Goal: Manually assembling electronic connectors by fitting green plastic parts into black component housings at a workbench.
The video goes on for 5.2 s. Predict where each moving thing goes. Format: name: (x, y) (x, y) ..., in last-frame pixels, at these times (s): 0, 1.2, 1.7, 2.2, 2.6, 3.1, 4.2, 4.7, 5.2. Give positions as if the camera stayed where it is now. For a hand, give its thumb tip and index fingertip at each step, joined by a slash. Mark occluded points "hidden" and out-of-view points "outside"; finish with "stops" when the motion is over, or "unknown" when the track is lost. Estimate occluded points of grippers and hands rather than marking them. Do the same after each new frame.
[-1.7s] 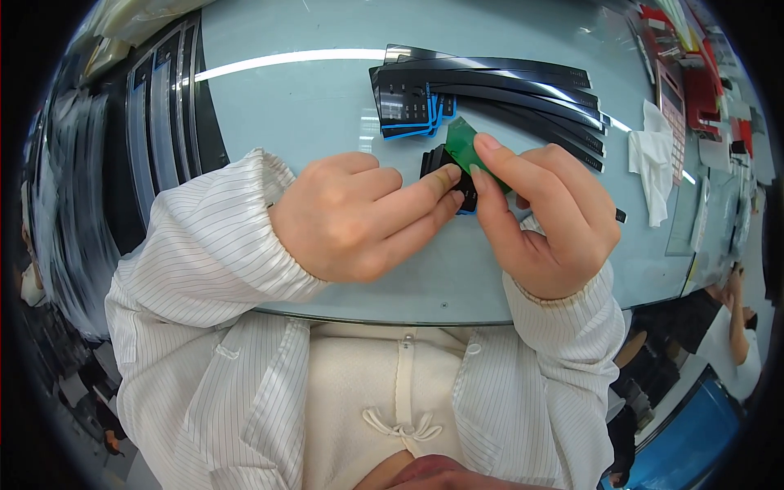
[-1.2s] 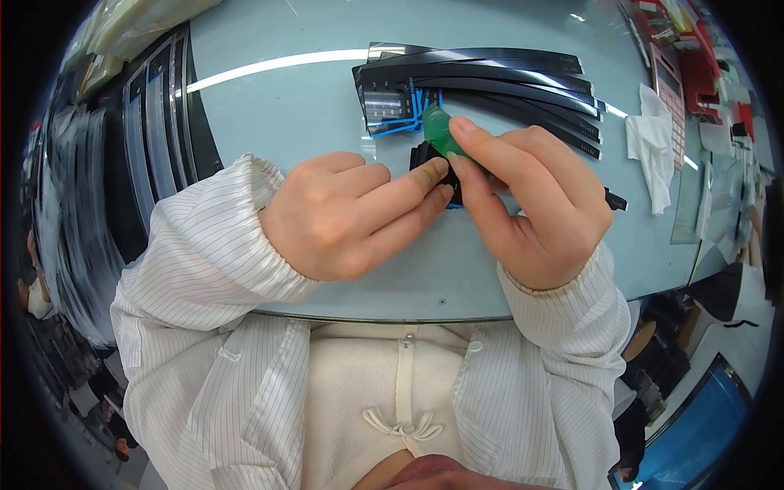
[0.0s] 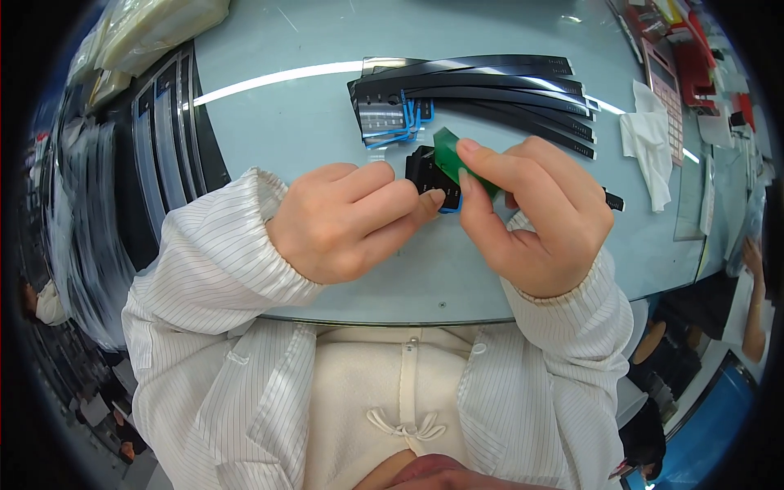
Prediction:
green plastic scraper card: (453, 157) (489, 134) (485, 118) (546, 103) (562, 121) (574, 127) (569, 135) (460, 138) (425, 139)
black L-shaped keypad panel: (435, 179) (380, 100) (226, 69) (237, 68) stops
black L-shaped keypad panel: hidden (441, 185) (441, 185) (441, 185) (441, 185) (434, 190) (391, 104) stops
left hand: (398, 213)/(415, 197) (361, 122)/(374, 49) (210, 97)/(221, 40) (381, 203)/(411, 175) (387, 203)/(411, 189) (397, 212)/(392, 211) (364, 135)/(363, 120) (396, 222)/(428, 203) (402, 220)/(429, 201)
right hand: (478, 173)/(467, 145) (499, 145)/(511, 108) (489, 130)/(503, 100) (546, 120)/(578, 91) (570, 140)/(598, 106) (578, 142)/(611, 112) (575, 150)/(609, 120) (481, 154)/(479, 113) (456, 158)/(440, 127)

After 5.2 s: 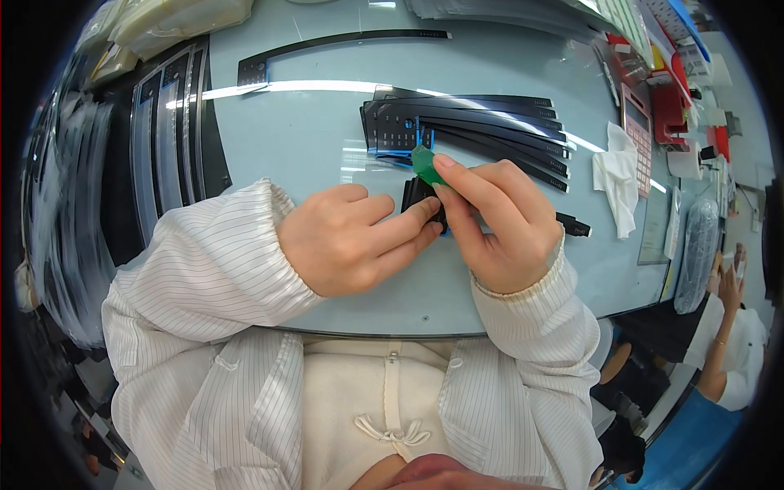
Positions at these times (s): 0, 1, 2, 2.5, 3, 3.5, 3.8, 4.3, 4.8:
green plastic scraper card: (428, 165) (440, 182) (482, 189) (526, 183) (501, 166) (441, 169) (447, 170) (451, 175) (475, 174)
black L-shaped keypad panel: (423, 197) (423, 197) (423, 197) (396, 128) (385, 124) stops
left hand: (395, 237)/(422, 221) (395, 237)/(419, 223) (420, 232)/(440, 214) (373, 143)/(394, 118) (402, 214)/(421, 199) (406, 227)/(427, 213) (406, 228)/(426, 214) (402, 226)/(426, 214) (397, 225)/(427, 213)
right hand: (451, 184)/(444, 156) (459, 195)/(452, 172) (494, 193)/(498, 172) (534, 199)/(556, 173) (508, 180)/(525, 151) (460, 182)/(454, 153) (463, 182)/(461, 155) (465, 188)/(465, 161) (489, 188)/(493, 160)

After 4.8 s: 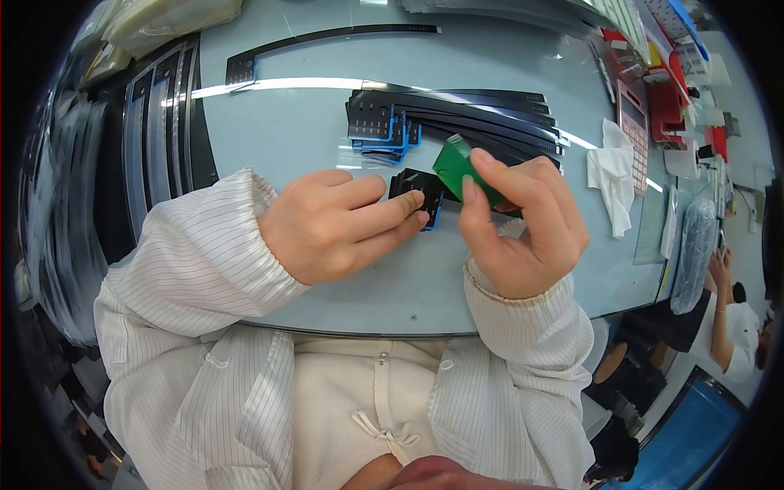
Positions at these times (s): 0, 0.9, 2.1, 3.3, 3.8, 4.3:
green plastic scraper card: (461, 169) (525, 177) (420, 164) (515, 169) (424, 155) (431, 169)
black L-shaped keypad panel: (419, 196) (376, 113) (372, 115) hidden hidden hidden
black L-shaped keypad panel: hidden (413, 197) (413, 197) (383, 118) (377, 124) (377, 124)
left hand: (383, 222)/(413, 210) (352, 135)/(373, 113) (386, 224)/(401, 213) (363, 144)/(372, 121) (383, 224)/(402, 208) (386, 222)/(400, 208)
right hand: (476, 183)/(478, 154) (527, 188)/(562, 166) (447, 180)/(442, 156) (518, 182)/(544, 158) (449, 171)/(446, 138) (450, 184)/(443, 156)

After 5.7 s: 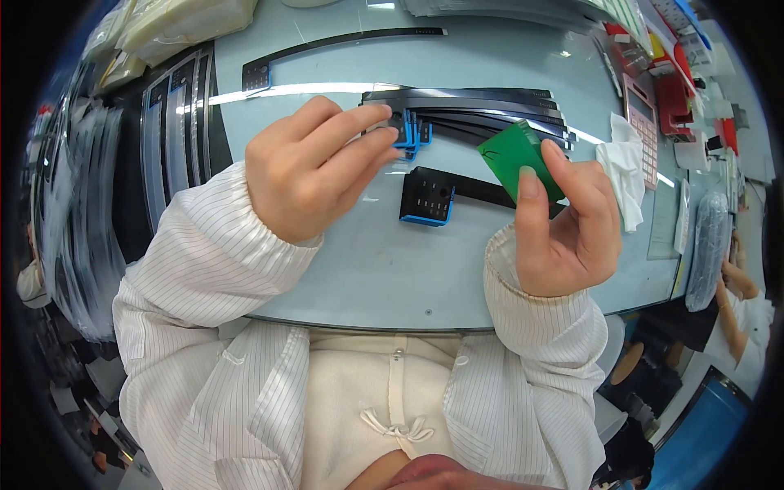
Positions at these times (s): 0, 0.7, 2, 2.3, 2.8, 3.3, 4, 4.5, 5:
green plastic scraper card: (518, 160) (434, 167) (524, 164) (515, 160) (428, 153) (428, 160) (442, 171) (513, 166) (521, 165)
black L-shaped keypad panel: (428, 196) (428, 196) (390, 111) (381, 119) (381, 119) (381, 119) (381, 119) (381, 119) hidden
black L-shaped keypad panel: hidden hidden (425, 192) (425, 192) (425, 192) (425, 192) (425, 192) (428, 172) (385, 112)
left hand: (375, 152)/(390, 128) (402, 217)/(413, 204) (369, 144)/(375, 122) (385, 171)/(392, 151) (396, 221)/(411, 209) (395, 223)/(406, 211) (395, 222)/(416, 208) (374, 205)/(411, 179) (374, 157)/(391, 136)
right hand: (522, 171)/(545, 144) (459, 179)/(448, 152) (530, 175)/(554, 149) (520, 171)/(540, 142) (451, 172)/(444, 141) (453, 176)/(447, 152) (465, 181)/(456, 158) (518, 178)/(540, 154) (523, 176)/(550, 153)

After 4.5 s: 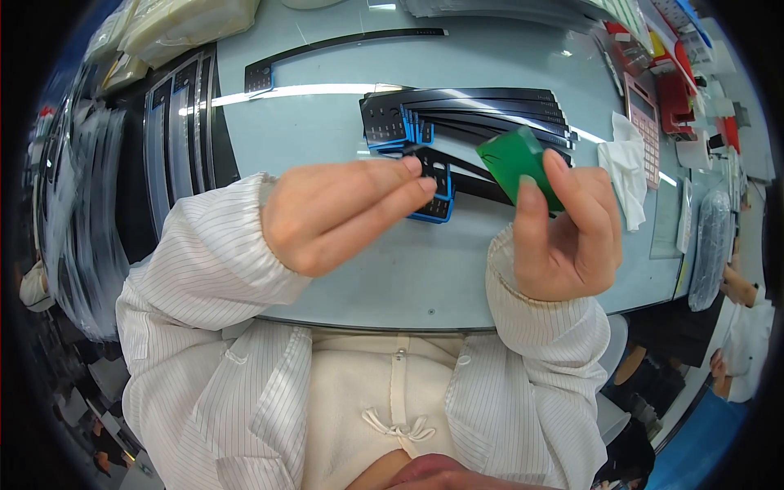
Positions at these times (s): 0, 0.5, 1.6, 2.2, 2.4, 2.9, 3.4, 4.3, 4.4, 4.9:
green plastic scraper card: (516, 165) (523, 164) (435, 165) (454, 170) (492, 156) (519, 163) (437, 151) (442, 171) (443, 162) (479, 157)
black L-shaped keypad panel: (430, 171) (387, 112) (381, 112) (381, 112) (381, 112) hidden hidden hidden hidden hidden
black L-shaped keypad panel: hidden (429, 193) (429, 193) (429, 193) (434, 196) (386, 111) stops
left hand: (376, 205)/(413, 179) (376, 158)/(392, 136) (398, 219)/(412, 207) (399, 220)/(411, 210) (396, 223)/(417, 208) (365, 138)/(379, 112) (401, 216)/(411, 204) stops
right hand: (520, 178)/(542, 153) (525, 175)/(553, 152) (460, 179)/(451, 156) (477, 178)/(473, 153) (502, 170)/(514, 141) (524, 172)/(549, 148) (459, 168)/(456, 139) (466, 181)/(459, 160) (465, 176)/(458, 155) (490, 167)/(497, 144)

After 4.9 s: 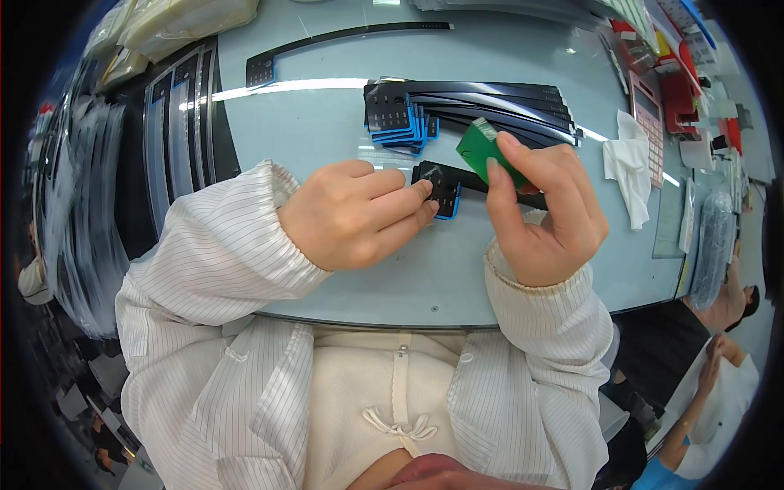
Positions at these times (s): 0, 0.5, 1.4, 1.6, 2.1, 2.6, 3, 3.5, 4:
green plastic scraper card: (485, 152) (523, 161) (527, 164) (520, 163) (481, 154) (425, 155) (424, 151) (437, 163) (486, 152)
black L-shaped keypad panel: (439, 190) (433, 177) (396, 105) stops
left hand: (404, 213)/(417, 203) (388, 203)/(411, 186) (374, 135)/(385, 120) (391, 152)/(393, 120) (408, 216)/(424, 203) (405, 221)/(426, 205) (407, 218)/(425, 204) (405, 220)/(419, 207) (406, 221)/(427, 204)
right hand: (496, 162)/(504, 139) (525, 172)/(552, 149) (528, 177)/(559, 155) (525, 175)/(552, 152) (497, 166)/(506, 139) (450, 171)/(443, 148) (453, 170)/(445, 148) (462, 179)/(454, 157) (501, 166)/(510, 138)

